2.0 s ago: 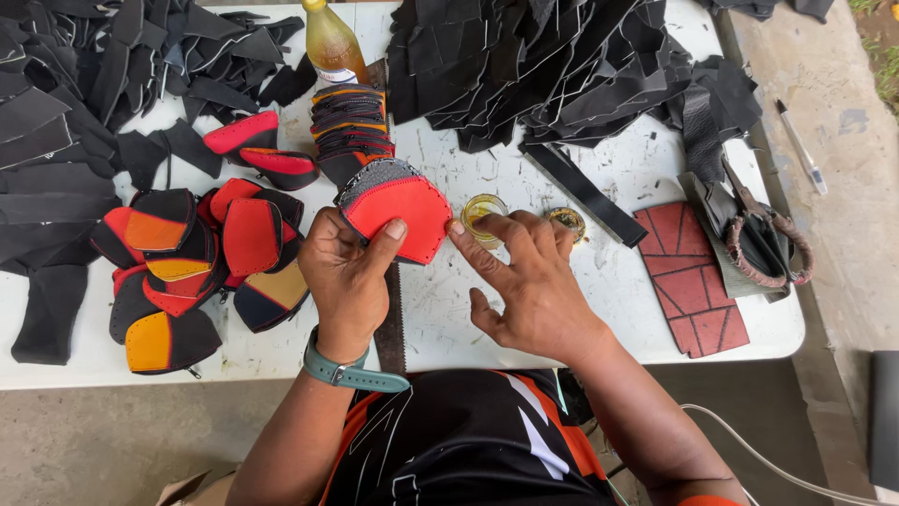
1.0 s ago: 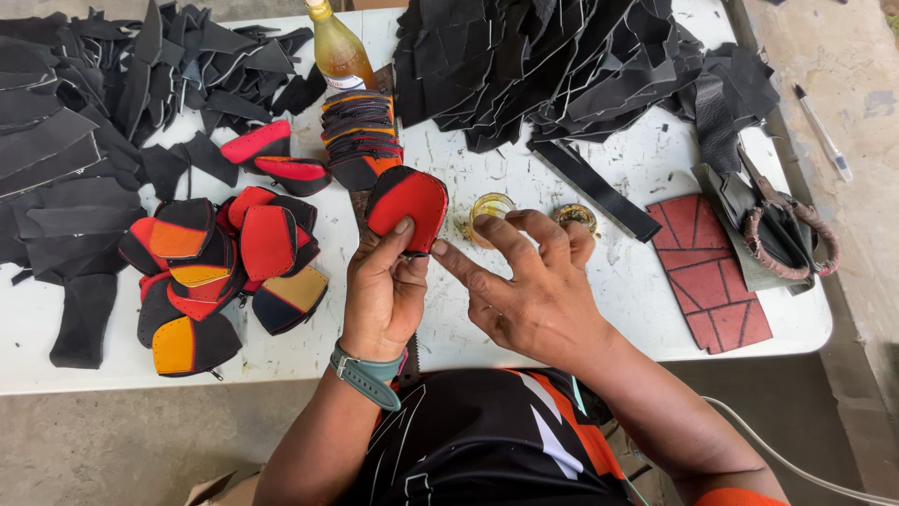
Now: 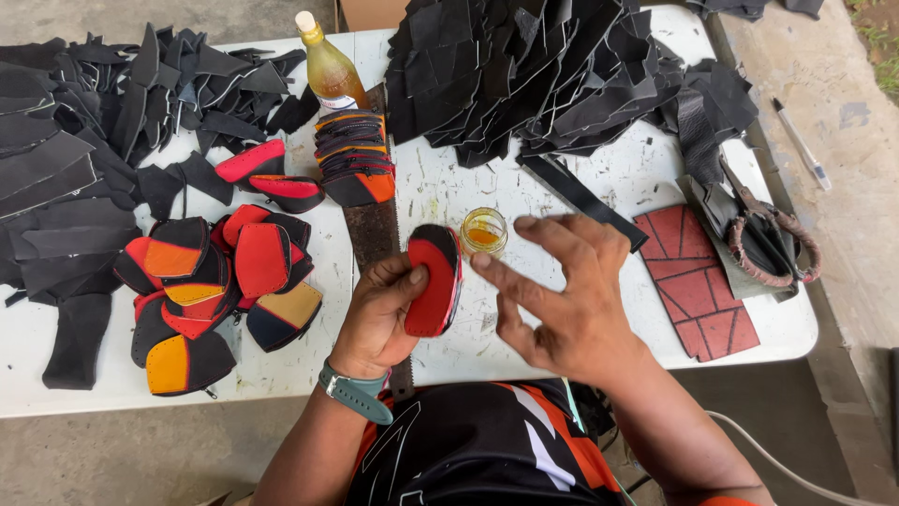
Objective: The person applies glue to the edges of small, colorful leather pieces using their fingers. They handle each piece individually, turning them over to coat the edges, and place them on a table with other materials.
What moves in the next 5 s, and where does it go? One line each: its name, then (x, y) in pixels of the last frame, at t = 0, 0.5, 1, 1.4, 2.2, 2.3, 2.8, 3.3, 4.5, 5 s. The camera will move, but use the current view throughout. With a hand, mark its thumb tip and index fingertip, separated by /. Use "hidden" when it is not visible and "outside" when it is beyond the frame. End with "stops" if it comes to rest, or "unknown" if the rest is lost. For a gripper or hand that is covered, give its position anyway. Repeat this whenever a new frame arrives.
red and black leather pouch piece: (433, 278) (361, 249) (367, 194) stops
red and black leather pouch piece: (264, 259) (264, 259) (264, 259) (281, 256) (318, 249) (345, 247) (396, 243) (461, 265) (476, 323) (466, 316)
left hand: (420, 274)/(428, 262) (357, 240)/(347, 226) (367, 183)/(367, 180) (338, 188)/(339, 164) (311, 232)/(281, 207) (338, 242)/(313, 202) (392, 243)/(383, 207) (443, 285)/(463, 279) (484, 326)/(481, 316) (474, 322)/(476, 307)
right hand: (502, 300)/(473, 262) (546, 262)/(547, 214) (533, 271)/(539, 222) (534, 269)/(532, 224) (528, 265)/(498, 245) (533, 270)/(503, 250) (534, 272)/(502, 240) (522, 255)/(539, 166) (532, 348)/(488, 278) (530, 366)/(490, 313)

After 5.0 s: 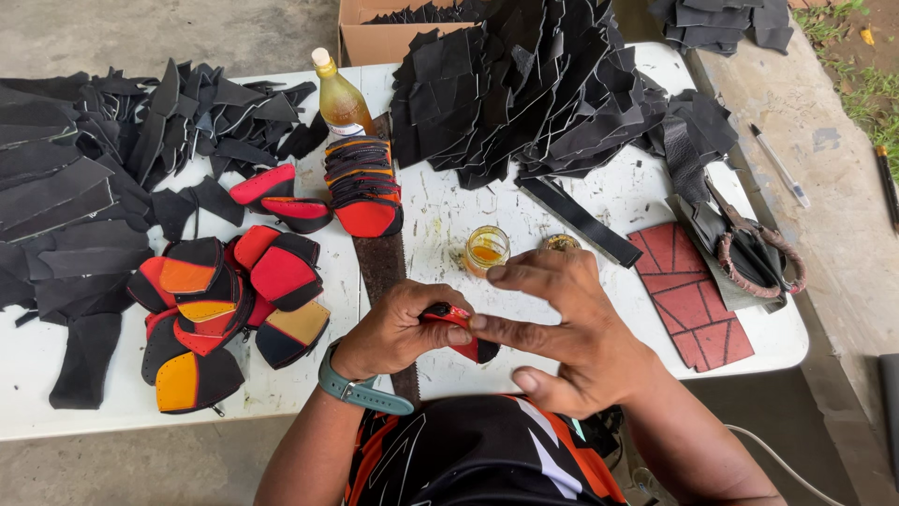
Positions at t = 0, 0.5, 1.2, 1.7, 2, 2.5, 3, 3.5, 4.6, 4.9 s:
red and black leather pouch piece: (461, 332) (455, 328) (441, 329) (436, 335) (414, 299) (420, 293) (441, 304) (435, 296) (426, 286) (419, 284)
left hand: (469, 338)/(470, 323) (461, 335)/(463, 323) (437, 330)/(446, 320) (430, 330)/(443, 320) (407, 295)/(416, 270) (413, 288)/(420, 266) (438, 296)/(449, 277) (434, 287)/(441, 264) (427, 272)/(437, 249) (411, 292)/(417, 258)
right hand: (523, 375)/(484, 327) (514, 371)/(485, 316) (492, 362)/(475, 304) (495, 381)/(468, 319) (502, 286)/(487, 250) (528, 295)/(500, 257) (504, 350)/(475, 271) (489, 326)/(464, 286) (477, 361)/(445, 324) (505, 274)/(492, 250)

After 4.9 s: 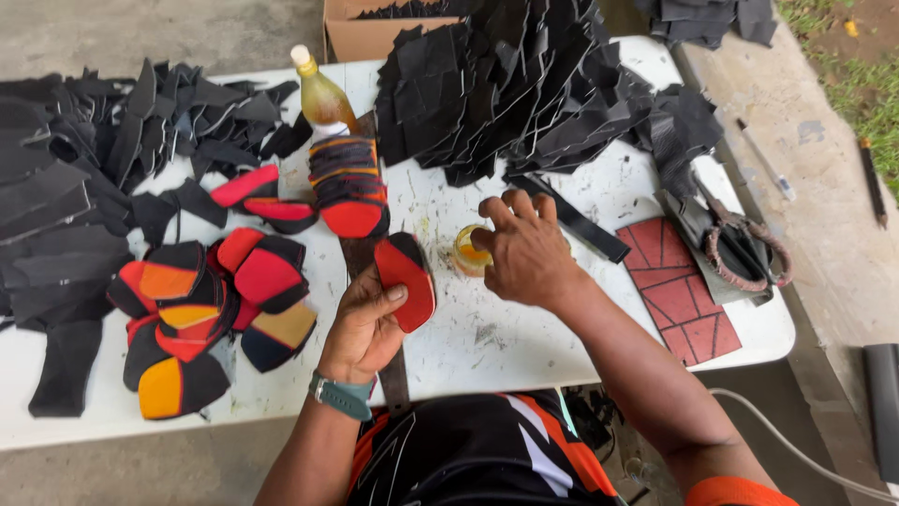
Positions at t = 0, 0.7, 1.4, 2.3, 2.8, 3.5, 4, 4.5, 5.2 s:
red and black leather pouch piece: (406, 281) (402, 277) (390, 265) (400, 255) (406, 253) (407, 258) (405, 257) (412, 268) (410, 260)
left hand: (397, 289)/(403, 255) (397, 283)/(402, 255) (379, 264)/(383, 249) (388, 266)/(388, 255) (397, 263)/(403, 255) (398, 267)/(408, 256) (397, 267)/(401, 257) (402, 278)/(409, 265) (400, 271)/(408, 259)
right hand: (493, 268)/(480, 244) (466, 336)/(433, 263) (445, 320)/(413, 276) (515, 311)/(492, 265) (471, 316)/(427, 286) (463, 299)/(429, 272) (452, 324)/(420, 304) (472, 289)/(442, 263) (466, 317)/(421, 291)

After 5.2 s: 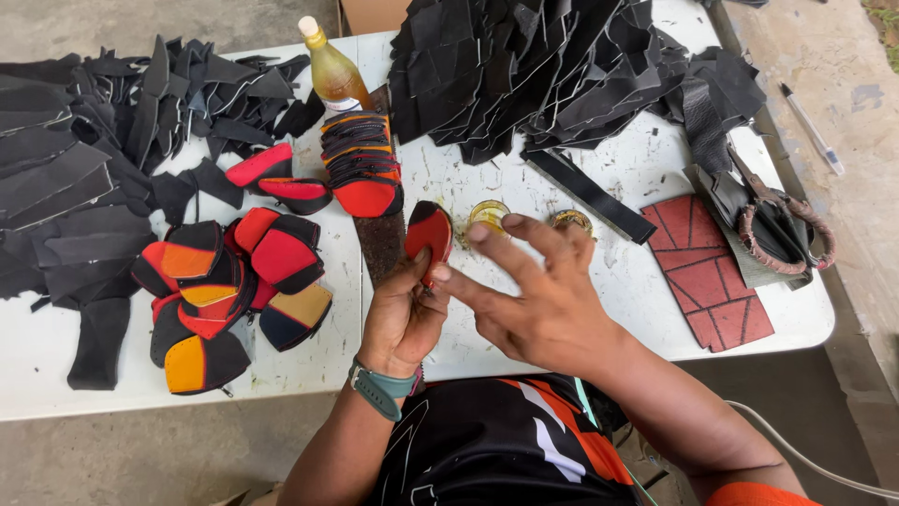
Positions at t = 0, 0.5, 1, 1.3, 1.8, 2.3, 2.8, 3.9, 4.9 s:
red and black leather pouch piece: (428, 243) (420, 242) (431, 257) (437, 276) (431, 300) (437, 343) (481, 346) (478, 346) (435, 307)
left hand: (418, 254)/(426, 242) (413, 253)/(416, 243) (422, 262)/(429, 252) (429, 275)/(436, 265) (417, 297)/(432, 274) (417, 348)/(417, 343) (455, 347)/(454, 358) (455, 347)/(458, 356) (423, 314)/(423, 315)
right hand: (484, 301)/(438, 274) (475, 306)/(442, 288) (494, 304)/(454, 275) (499, 318)/(455, 294) (509, 251)/(486, 214) (540, 271)/(504, 257) (565, 324)/(514, 287) (533, 321)/(509, 299) (530, 356)/(488, 291)

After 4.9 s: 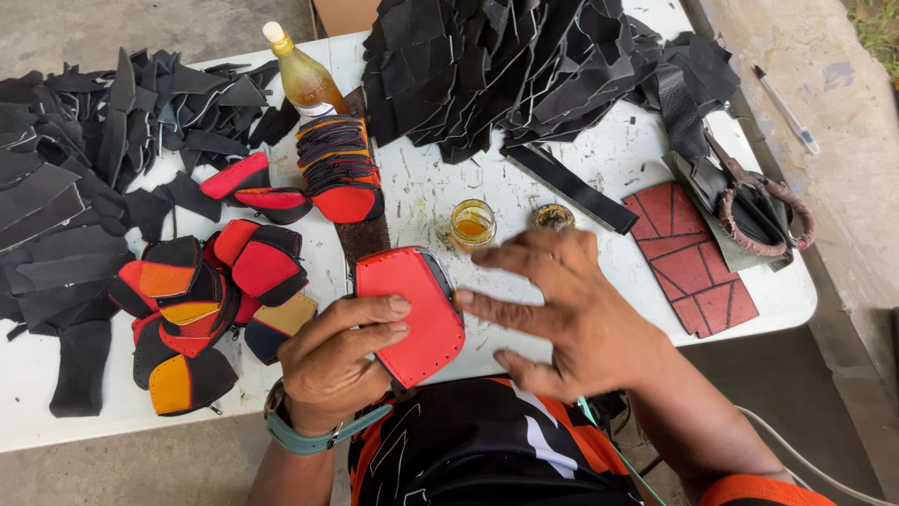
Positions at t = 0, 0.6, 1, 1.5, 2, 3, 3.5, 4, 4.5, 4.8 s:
red and black leather pouch piece: (407, 315) (368, 282) (373, 283) (372, 268) (361, 257) (366, 270) (375, 292) (394, 303) (415, 313) (442, 327)
left hand: (396, 322)/(394, 325) (371, 297)/(367, 297) (374, 295)/(372, 295) (379, 280)/(372, 280) (377, 274)/(364, 272) (363, 276)/(350, 267) (364, 296)/(362, 287) (381, 305)/(382, 288) (402, 310)/(406, 291) (434, 323)/(440, 299)
right hand: (506, 360)/(458, 297) (485, 285)/(473, 256) (495, 240)/(478, 221) (476, 332)/(433, 274) (448, 351)/(415, 287) (499, 245)/(488, 214) (491, 249)/(468, 229) (489, 254)/(460, 233) (503, 285)/(478, 255) (499, 326)/(457, 288)

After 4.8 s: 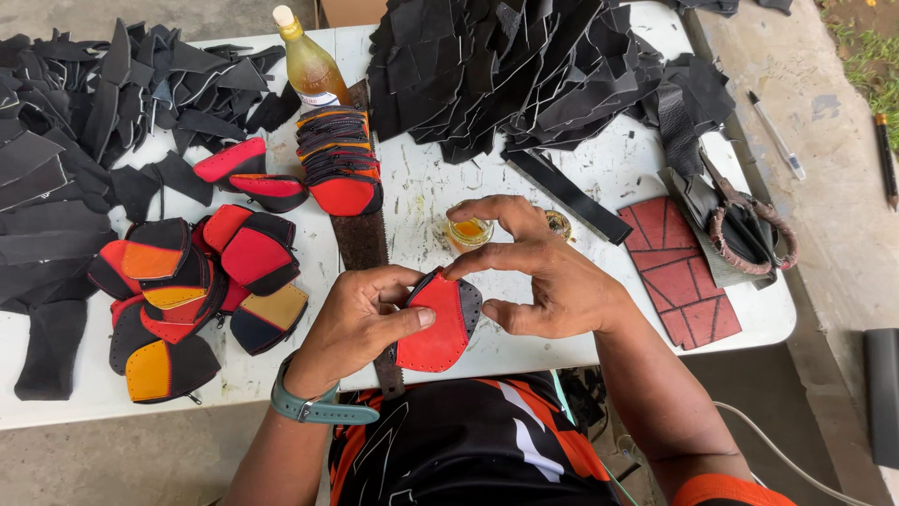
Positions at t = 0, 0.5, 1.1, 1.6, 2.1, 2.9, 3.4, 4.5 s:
red and black leather pouch piece: (437, 320) (433, 315) (429, 313) (427, 310) (412, 294) (398, 277) (385, 258) (373, 240)
left hand: (430, 315)/(436, 292) (423, 308)/(427, 287) (422, 309)/(423, 289) (418, 305)/(418, 286) (399, 289)/(390, 272) (389, 276)/(373, 262) (377, 262)/(354, 255) (363, 247)/(342, 241)
right hand: (497, 321)/(458, 280) (495, 311)/(469, 281) (486, 303)/(458, 266) (485, 305)/(452, 272) (490, 316)/(457, 272) (473, 300)/(440, 249) (474, 318)/(441, 269) (477, 252)/(467, 225)

